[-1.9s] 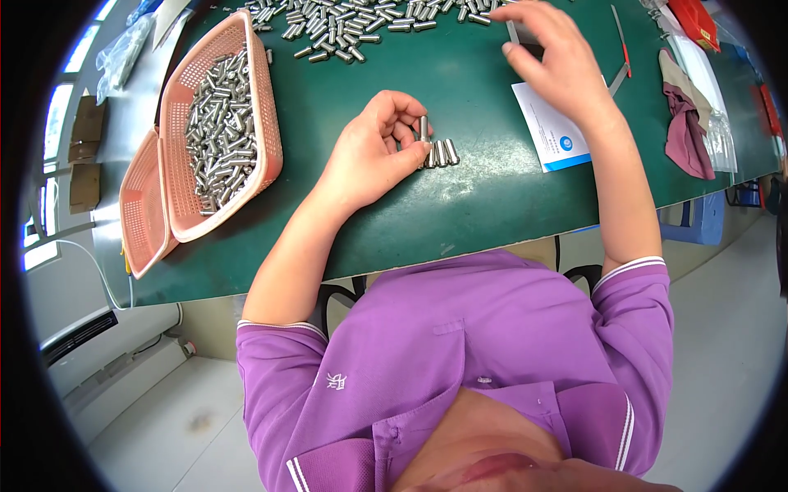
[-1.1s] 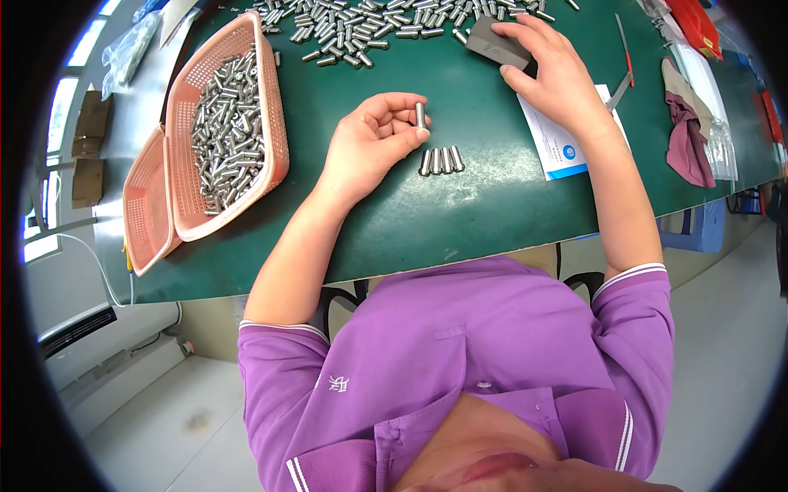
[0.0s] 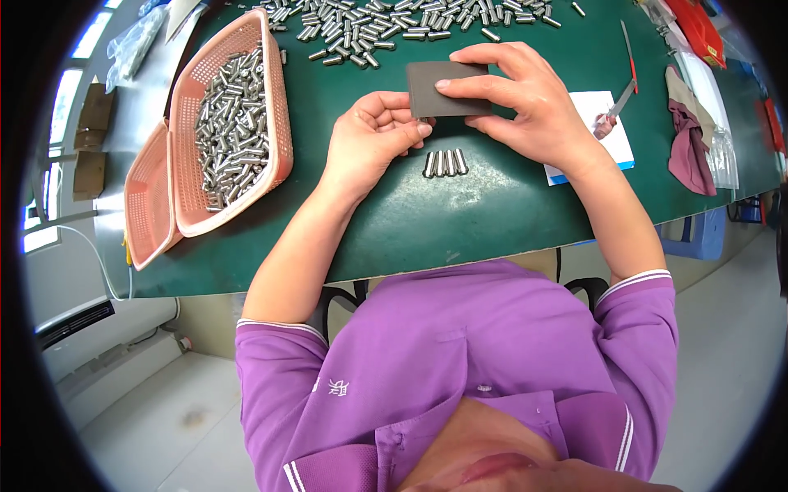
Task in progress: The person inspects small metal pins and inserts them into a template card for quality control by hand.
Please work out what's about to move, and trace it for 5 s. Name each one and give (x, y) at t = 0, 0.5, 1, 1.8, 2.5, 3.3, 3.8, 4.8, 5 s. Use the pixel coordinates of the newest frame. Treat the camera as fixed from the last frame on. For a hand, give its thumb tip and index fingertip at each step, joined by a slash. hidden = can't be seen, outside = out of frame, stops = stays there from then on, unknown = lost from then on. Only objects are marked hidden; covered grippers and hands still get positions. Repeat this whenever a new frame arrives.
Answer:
dark grey sanding block: (448, 90) (463, 75) (438, 86) (451, 85) (418, 89) (470, 54) (500, 41) (555, 16) (573, 30)
single metal pin: (424, 121) (412, 107) hidden hidden hidden (401, 93) (457, 91) (543, 34) (553, 34)
row of metal pins: (446, 162) (446, 162) (446, 162) (446, 162) (446, 162) (446, 162) (446, 162) (428, 157) (430, 157)
left hand: (426, 127)/(417, 106) (420, 121)/(412, 96) (423, 127)/(416, 103) (421, 120)/(414, 96) (423, 122)/(415, 94) (409, 109)/(403, 82) (410, 108)/(410, 87) (423, 180)/(425, 140) (426, 177)/(425, 142)
right hand: (474, 112)/(446, 86) (491, 99)/(462, 76) (464, 107)/(435, 88) (476, 103)/(448, 83) (449, 112)/(417, 88) (492, 86)/(461, 56) (513, 56)/(498, 24) (548, 42)/(547, 30) (559, 41)/(560, 37)

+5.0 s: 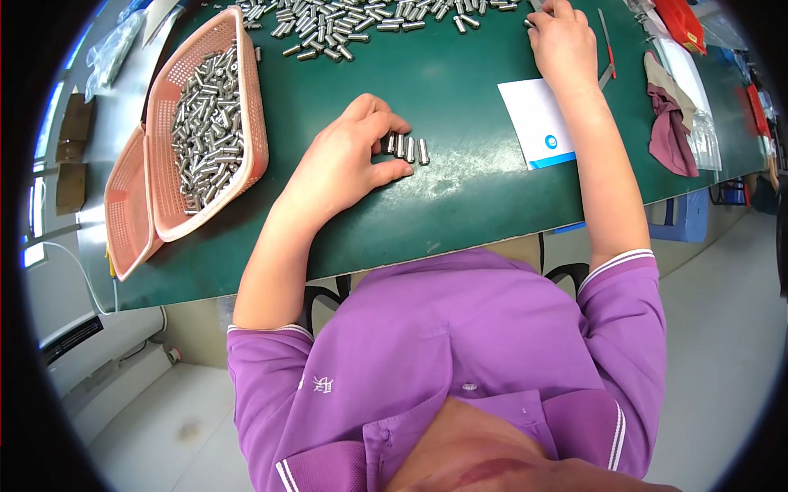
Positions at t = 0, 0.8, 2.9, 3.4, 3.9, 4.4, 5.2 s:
single metal pin: (528, 23) (519, 48) (439, 151) (438, 148) (439, 150) (421, 154) (447, 140)
row of metal pins: (406, 148) (404, 149) (416, 154) (416, 154) (414, 155) (396, 155) (424, 149)
left hand: (404, 168)/(401, 134) (383, 166)/(398, 133) (402, 177)/(417, 97) (401, 180)/(415, 97) (384, 134)/(377, 90) (362, 117)/(361, 90) (405, 159)/(402, 112)
right hand: (534, 30)/(536, 26) (513, 55)/(509, 41) (443, 170)/(439, 143) (441, 164)/(436, 138) (465, 155)/(437, 133) (459, 149)/(429, 133) (456, 158)/(440, 122)

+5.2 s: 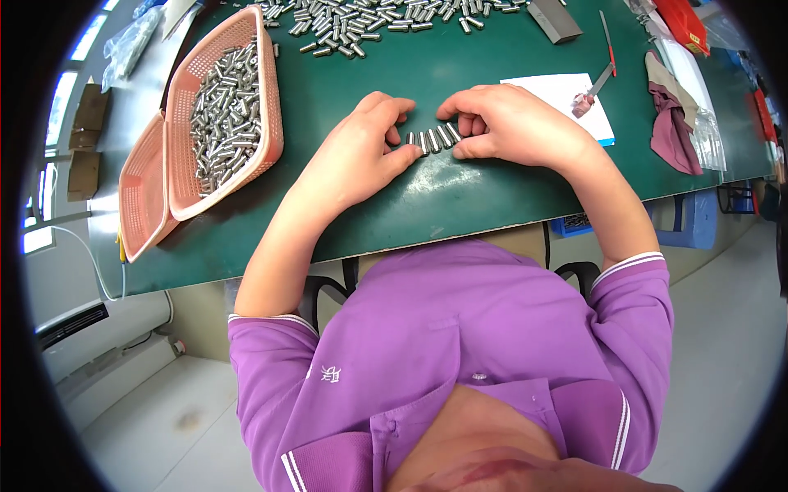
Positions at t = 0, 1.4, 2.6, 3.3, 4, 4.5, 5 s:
single metal pin: (453, 133) (445, 137) (446, 148) (460, 147) (458, 143) stops
row of metal pins: (431, 140) (425, 143) (426, 155) stops
left hand: (413, 149)/(411, 105) (423, 149)/(406, 117) (427, 168)/(408, 110) (398, 162)/(401, 119) (391, 157)/(393, 135) (404, 164)/(380, 114) (414, 174)/(397, 118)
right hand: (461, 149)/(447, 116) (443, 148)/(439, 114) (441, 160)/(436, 137) (454, 155)/(443, 136) (454, 151)/(438, 126) (453, 154)/(438, 125) (448, 155)/(434, 124)

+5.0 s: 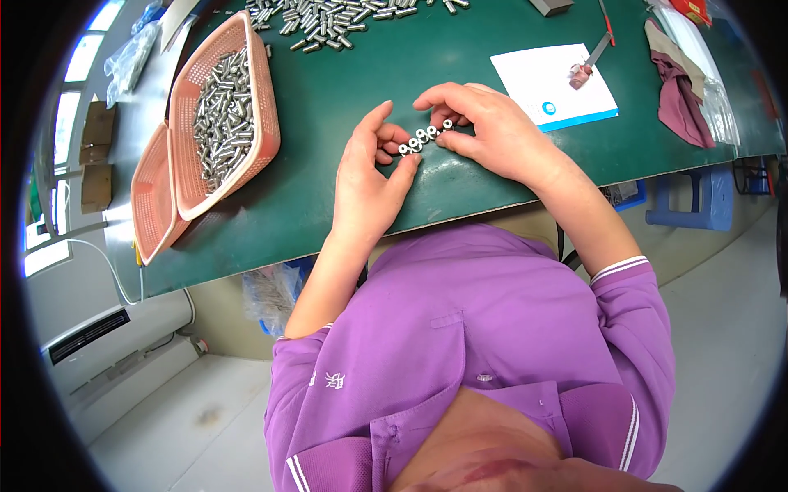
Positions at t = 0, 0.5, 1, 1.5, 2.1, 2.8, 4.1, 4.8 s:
row of metal pins: (419, 140) (444, 126) (379, 112) (390, 123) (396, 120) (396, 112) (524, 56) (497, 72)
scraper blade with cloth-wrapped handle: (587, 65) (587, 65) (587, 65) (587, 65) (587, 65) (587, 65) (642, 25) (576, 25)
left hand: (411, 158)/(388, 104) (458, 139)/(436, 112) (387, 55)/(393, 97) (389, 66)/(403, 99) (388, 67)/(402, 97) (376, 63)/(399, 91) (540, 57)/(515, 59) (483, 59)/(497, 50)
right hand: (443, 137)/(425, 106) (494, 50)/(486, 33) (466, 87)/(464, 58) (447, 116)/(407, 94) (447, 122)/(404, 106) (439, 133)/(399, 125) (620, 30)/(623, 16) (568, 24)/outside

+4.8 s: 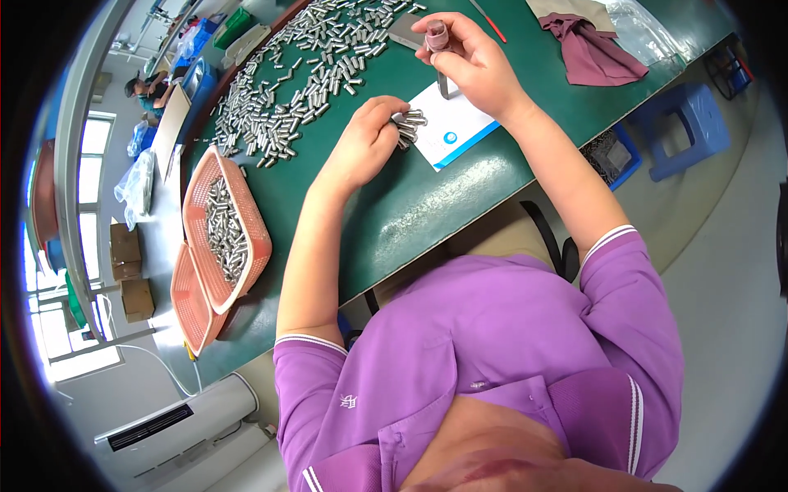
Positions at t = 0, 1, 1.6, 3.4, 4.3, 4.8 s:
row of metal pins: (408, 125) (416, 143) stops
scraper blade with cloth-wrapped handle: (438, 52) (413, 56) (420, 87) (417, 83) (428, 87) (427, 86)
left hand: (390, 122)/(400, 106) (407, 138)/(402, 121) (406, 128)/(400, 128) (408, 130)/(402, 133) stops
right hand: (432, 55)/(414, 26) (379, 65)/(380, 44) (393, 23)/(400, 62) (401, 16)/(409, 60) (406, 14)/(407, 59) (407, 13)/(409, 59)

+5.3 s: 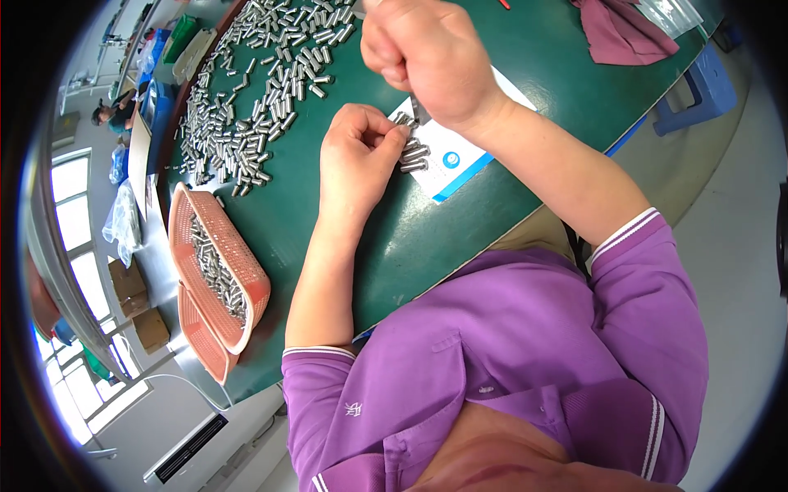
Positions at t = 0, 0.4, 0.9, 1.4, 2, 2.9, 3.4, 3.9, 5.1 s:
row of metal pins: (411, 144) (410, 144) (410, 145) (410, 148) (409, 139) (410, 138) (410, 134) (408, 127) (408, 126)
scraper blade with cloth-wrapped handle: (416, 106) (417, 104) (416, 106) (422, 107) (429, 108) (431, 107) (432, 106) (432, 120) (433, 125)
left hand: (402, 131)/(388, 135) (400, 130)/(387, 135) (400, 131)/(387, 136) (399, 130)/(386, 134) (401, 140)/(393, 136) (405, 137)/(393, 137) (410, 150)/(400, 142) (412, 143)/(398, 143) (413, 143)/(398, 145)
right hand: outside/(379, 61) outside/(385, 57) outside/(384, 61) (349, 15)/(358, 70) outside/(390, 53) (367, 11)/(378, 70) outside/(399, 52) (379, 3)/(391, 62) (384, 4)/(392, 66)

